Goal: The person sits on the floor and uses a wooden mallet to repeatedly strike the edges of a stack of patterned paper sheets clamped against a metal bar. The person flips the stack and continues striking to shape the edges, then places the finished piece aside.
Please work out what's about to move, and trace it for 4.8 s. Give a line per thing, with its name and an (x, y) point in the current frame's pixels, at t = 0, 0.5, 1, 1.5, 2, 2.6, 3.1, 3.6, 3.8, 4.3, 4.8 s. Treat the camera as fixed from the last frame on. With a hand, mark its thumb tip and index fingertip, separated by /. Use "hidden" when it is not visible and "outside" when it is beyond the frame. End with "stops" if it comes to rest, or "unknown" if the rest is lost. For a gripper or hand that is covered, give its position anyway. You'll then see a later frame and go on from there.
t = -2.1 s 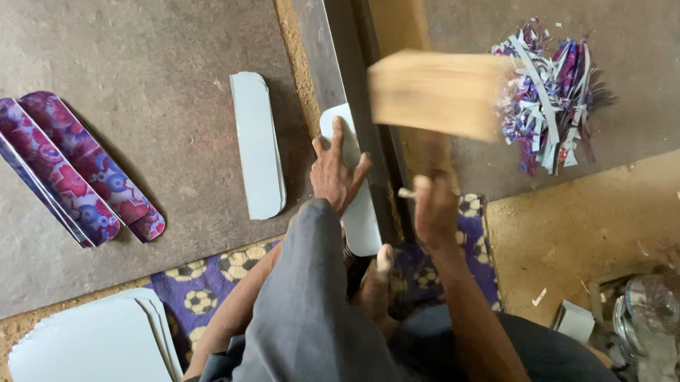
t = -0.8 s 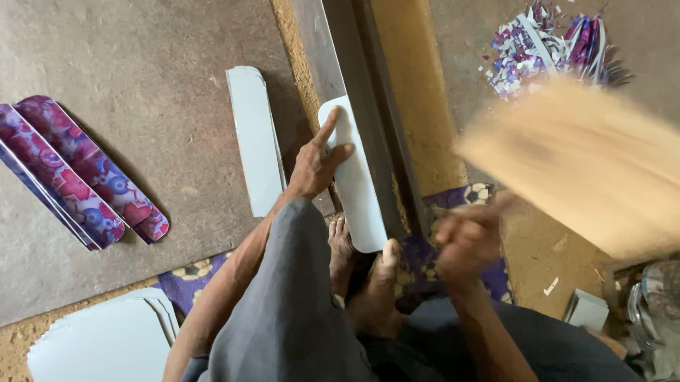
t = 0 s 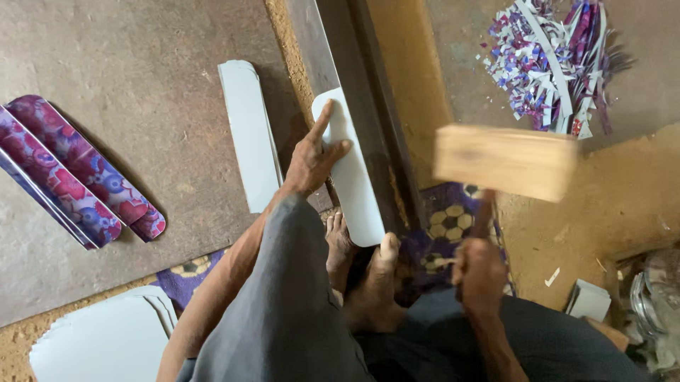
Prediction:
wooden mallet: (501, 172) (624, 146) (424, 100) (410, 137) (615, 264) (470, 172) (581, 182) (412, 146) (410, 165) (420, 183) (598, 325)
floral strips with white backs and a folded edge: (350, 168) (351, 167) (352, 168) (350, 166) (336, 122) (335, 124) (343, 145) (343, 148) (338, 129) (337, 119) (336, 117)
left hand: (349, 146)/(327, 102) (355, 151)/(331, 104) (354, 150)/(330, 103) (371, 212)/(345, 164) (361, 190)/(336, 134) (362, 193)/(337, 136) (370, 213)/(343, 157) (363, 206)/(330, 162) (351, 188)/(350, 174) stops
right hand: (483, 245)/(467, 252) (500, 206)/(467, 210) (453, 170)/(439, 184) (425, 204)/(433, 211) (577, 281)/(541, 249) (473, 246)/(451, 253) (491, 233)/(462, 239) (424, 220)/(427, 231) (418, 233)/(426, 240) (429, 253)/(428, 267) (539, 311)/(513, 287)

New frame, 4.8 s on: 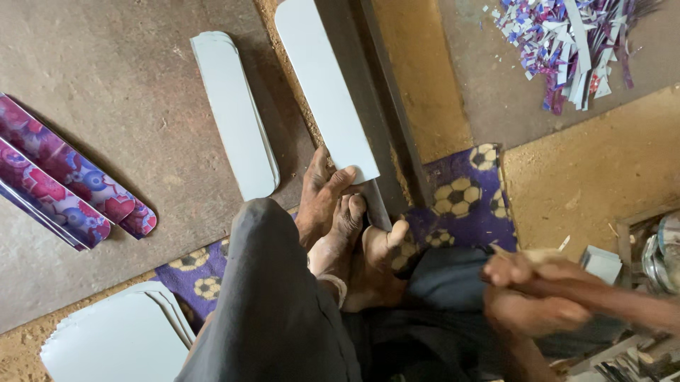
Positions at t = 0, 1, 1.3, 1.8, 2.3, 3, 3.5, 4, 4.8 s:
wooden mallet: (616, 302) (424, 179) (584, 262) (487, 188) (456, 163) (618, 36) (642, 26) (578, 38) (645, 235)
floral strips with white backs and a folded edge: (327, 89) (325, 90) (328, 93) (343, 133) (345, 143) (351, 141) stops
left hand: (351, 169)/(346, 145) (353, 168)/(347, 142) (352, 169)/(347, 148) (366, 202)/(359, 195) (325, 124)/(316, 107) (320, 63)/(328, 56) (319, 63)/(326, 57) (319, 61)/(327, 56) (330, 48)/(328, 62)
right hand: (552, 290)/(524, 263) (469, 250)/(467, 246) (464, 262)/(466, 253) (470, 261)/(451, 273) (455, 243)/(443, 261) (521, 184)/(484, 176) (520, 162)/(482, 164) (466, 143)/(449, 145) (560, 220)/(516, 205)

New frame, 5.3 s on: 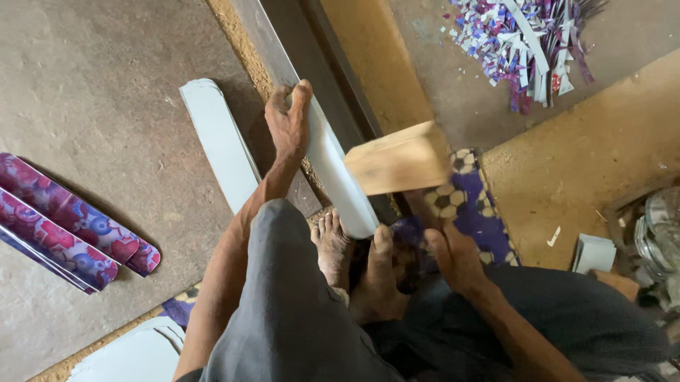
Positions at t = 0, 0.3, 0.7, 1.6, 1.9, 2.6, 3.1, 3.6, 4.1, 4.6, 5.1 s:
wooden mallet: (399, 164) (402, 180) (440, 119) (533, 147) (594, 195) (523, 61) (423, 50) (378, 131) (586, 200) (429, 135) (510, 74)
floral strips with white backs and a folded edge: (335, 166) (336, 166) (335, 163) (333, 162) (338, 161) (338, 161) (338, 162) (329, 162) (305, 111) stops
left hand: (304, 83)/(304, 93) (304, 79)/(302, 88) (299, 99)/(296, 96) (300, 99)/(298, 93) (300, 106)/(293, 87) (298, 102)/(290, 83) (297, 103)/(291, 86) (359, 220)/(334, 177) (341, 183)/(314, 132) stops
right hand: (448, 234)/(443, 230) (442, 243)/(439, 243) (446, 200)/(431, 211) (451, 215)/(437, 214) (589, 218)/(530, 209) (437, 151)/(418, 167) (416, 140)/(405, 160) (404, 199)/(410, 203) (534, 205)/(495, 191) (453, 213)/(445, 224) (461, 176)/(437, 193)

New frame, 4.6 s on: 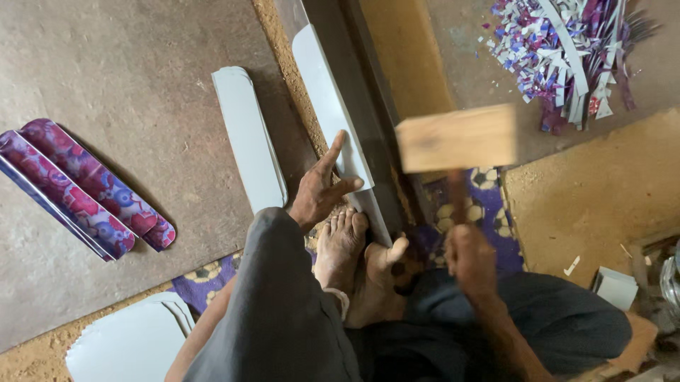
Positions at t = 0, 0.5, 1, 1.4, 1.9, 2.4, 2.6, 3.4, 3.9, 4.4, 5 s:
wooden mallet: (456, 146) (552, 94) (436, 161) (637, 168) (446, 106) (395, 96) (486, 61) (438, 130) stops
floral strips with white backs and a folded edge: (333, 108) (334, 108) (333, 108) (340, 130) (342, 133) (340, 131) (341, 132) (345, 119) (328, 125) (317, 118) (269, 125)
left hand: (360, 185)/(339, 132) (362, 185)/(341, 133) (362, 185)/(340, 132) (367, 197)/(346, 147) (371, 206)/(350, 154) (371, 205)/(350, 155) (368, 204)/(349, 156) (335, 134)/(345, 131) (317, 119)/(340, 139) (348, 187)/(324, 141) (259, 190)/(256, 166)
right hand: (471, 229)/(460, 238) (484, 192)/(456, 206) (467, 230)/(445, 243) (505, 235)/(475, 239) (462, 187)/(440, 202) (442, 165)/(426, 185) (444, 152)/(428, 176) (398, 200)/(389, 200) (365, 203)/(347, 193) (360, 202)/(351, 188) (315, 193)/(309, 193)

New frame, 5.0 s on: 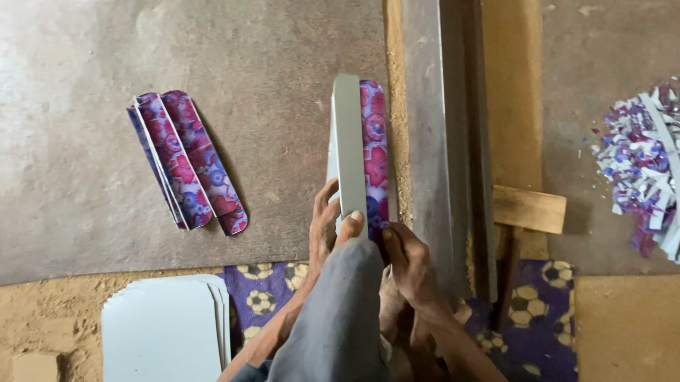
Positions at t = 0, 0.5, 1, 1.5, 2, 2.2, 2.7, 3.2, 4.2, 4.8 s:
floral strips with white backs and a folded edge: (374, 159) (335, 145) (351, 167) (391, 151) (399, 150) (401, 156) (404, 146) (396, 170) (314, 172) (214, 156)
single floral strip with a folded edge: (348, 154) (240, 172) stops
left hand: (355, 216)/(355, 192) (331, 200)/(334, 164) (346, 169)/(371, 189) (372, 131)/(389, 158) (376, 156)/(392, 181) (377, 156)/(392, 184) (407, 190)/(407, 167) (379, 215)/(379, 174) (321, 192)/(324, 181) (266, 182)/(260, 155)
right hand: (387, 233)/(379, 231) (357, 247)/(363, 200) (390, 277)/(386, 247) (398, 225)/(388, 216) (414, 232)/(402, 237) (410, 235)/(399, 242) (409, 228)/(401, 220) (421, 203)/(418, 190) (377, 222)/(369, 204) (393, 270)/(395, 251)

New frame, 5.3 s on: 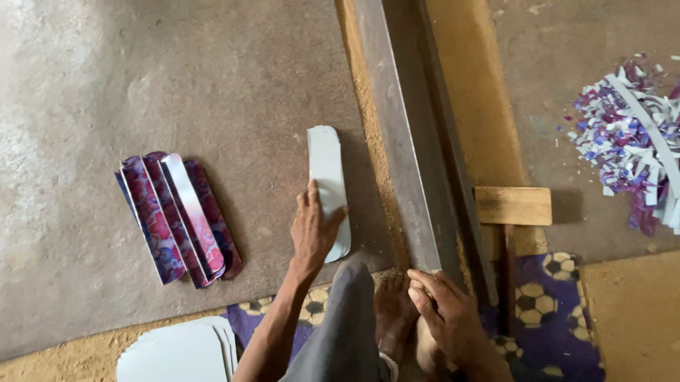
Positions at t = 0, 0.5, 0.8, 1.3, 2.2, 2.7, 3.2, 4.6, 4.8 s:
wooden mallet: (512, 210) (512, 210) (512, 210) (512, 210) (512, 210) (512, 210) (512, 210) (554, 251) outside
flat white-backed strips with rounded corners: (328, 191) (312, 202) (301, 202) (372, 190) (454, 216) (430, 184) (379, 188) (393, 176) (393, 177)
left hand: (345, 211)/(306, 179) (311, 202)/(312, 194) (299, 202)/(299, 209) (374, 209)/(381, 201) (477, 246)/(498, 221) (435, 201)/(460, 214) (398, 270)/(392, 252) (412, 231)/(404, 220) (412, 233)/(406, 221)
right hand: (415, 291)/(415, 272) (402, 281)/(404, 259) (390, 281)/(391, 258) (378, 271)/(403, 223) (441, 260)/(465, 243) (450, 277)/(451, 268) (415, 271)/(419, 259) (545, 348)/(530, 341) (575, 370)/(556, 345)

